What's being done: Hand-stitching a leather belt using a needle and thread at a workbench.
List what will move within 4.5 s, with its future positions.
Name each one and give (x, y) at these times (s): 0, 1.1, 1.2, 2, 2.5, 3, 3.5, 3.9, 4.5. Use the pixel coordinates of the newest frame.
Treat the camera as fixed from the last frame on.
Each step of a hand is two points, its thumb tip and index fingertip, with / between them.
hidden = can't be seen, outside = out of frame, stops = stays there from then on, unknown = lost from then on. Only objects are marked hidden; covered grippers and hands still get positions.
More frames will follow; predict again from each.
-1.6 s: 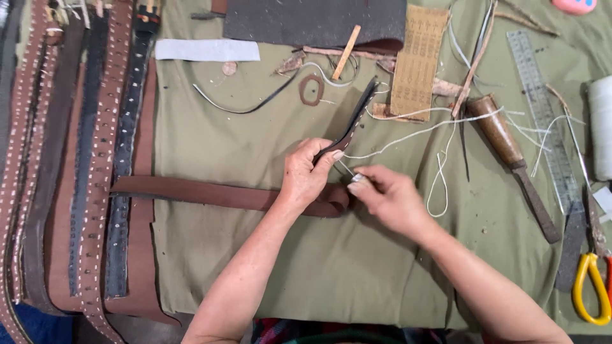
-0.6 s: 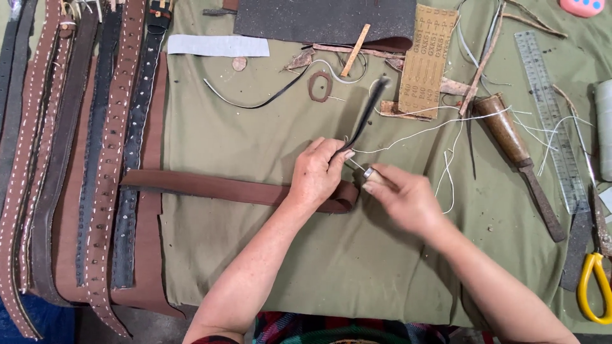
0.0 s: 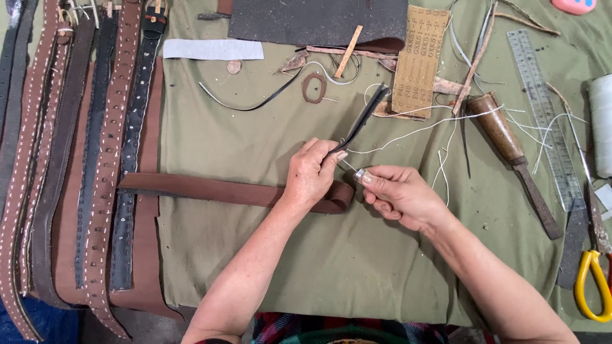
brown leather belt strap, partly stitched: (335, 199) (339, 205) (339, 207) stops
stitching awl with light wooden handle: (364, 177) (314, 193) (288, 179) (278, 155) (277, 148) (278, 147) (279, 151) (281, 153) (282, 154)
left hand: (340, 151)/(340, 152) (330, 142)/(333, 148) (326, 138)/(328, 147) (329, 142)/(331, 154) (329, 142)/(330, 154) (327, 142)/(330, 152) (328, 142)/(331, 149) (330, 144)/(336, 151) (333, 145)/(338, 151)
right hand: (363, 177)/(358, 175) (369, 201)/(353, 181) (367, 188)/(363, 166) (377, 144)/(376, 136) (361, 156)/(363, 139) (345, 168)/(350, 145) (342, 166)/(343, 161) (342, 168)/(342, 163) (347, 165)/(347, 163)

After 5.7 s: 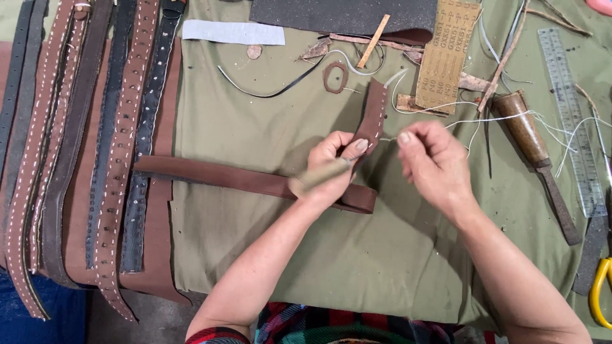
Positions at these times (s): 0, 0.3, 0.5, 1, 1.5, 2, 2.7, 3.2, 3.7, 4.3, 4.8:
brown leather belt strap, partly stitched: (357, 199) (348, 199) (347, 195) (345, 195) (344, 194) (346, 196) stops
stitching awl with light wooden handle: (327, 173) (373, 203) (376, 194) (372, 188) (385, 192) (392, 187) (388, 182) (396, 189) (390, 179) (392, 187) (382, 180)
white stitching thread: (451, 124) (434, 127) stops
left hand: (364, 140)/(363, 145) (359, 140)/(353, 139) (354, 135)/(348, 133) (354, 135)/(348, 131) (358, 133)/(352, 129) (364, 148)/(363, 104) (355, 148)/(370, 132) (356, 146)/(368, 130) (355, 145)/(368, 133) (352, 147)/(368, 133) (345, 140)/(360, 126)
right hand: (407, 133)/(402, 133) (367, 171)/(366, 164) (361, 179)/(361, 174) (363, 184)/(362, 180) (376, 177)/(372, 178) (386, 170)/(381, 174) (375, 187)/(379, 179) (389, 169)/(384, 174) (382, 183)/(376, 167) (387, 173)/(371, 171) (377, 189)/(373, 176)

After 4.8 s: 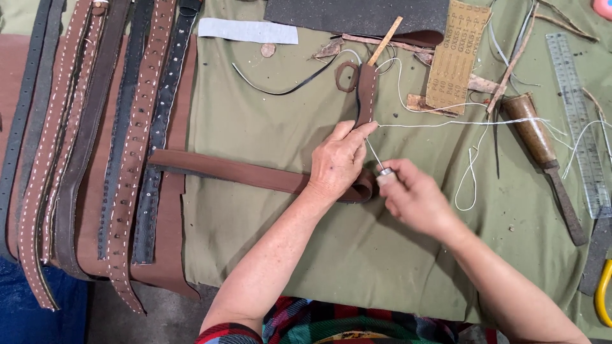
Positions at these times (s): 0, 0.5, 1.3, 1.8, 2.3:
stitching awl with light wooden handle: (388, 177) (431, 167) (405, 183) (406, 184) (399, 183)
left hand: (353, 138)/(368, 123) (370, 142)/(362, 100) (382, 150)/(374, 130) (380, 153)/(376, 136) (383, 157)/(382, 149)
right hand: (383, 186)/(380, 174) (426, 169)/(425, 155) (404, 187)/(394, 171) (404, 188)/(393, 175) (397, 192)/(396, 169)

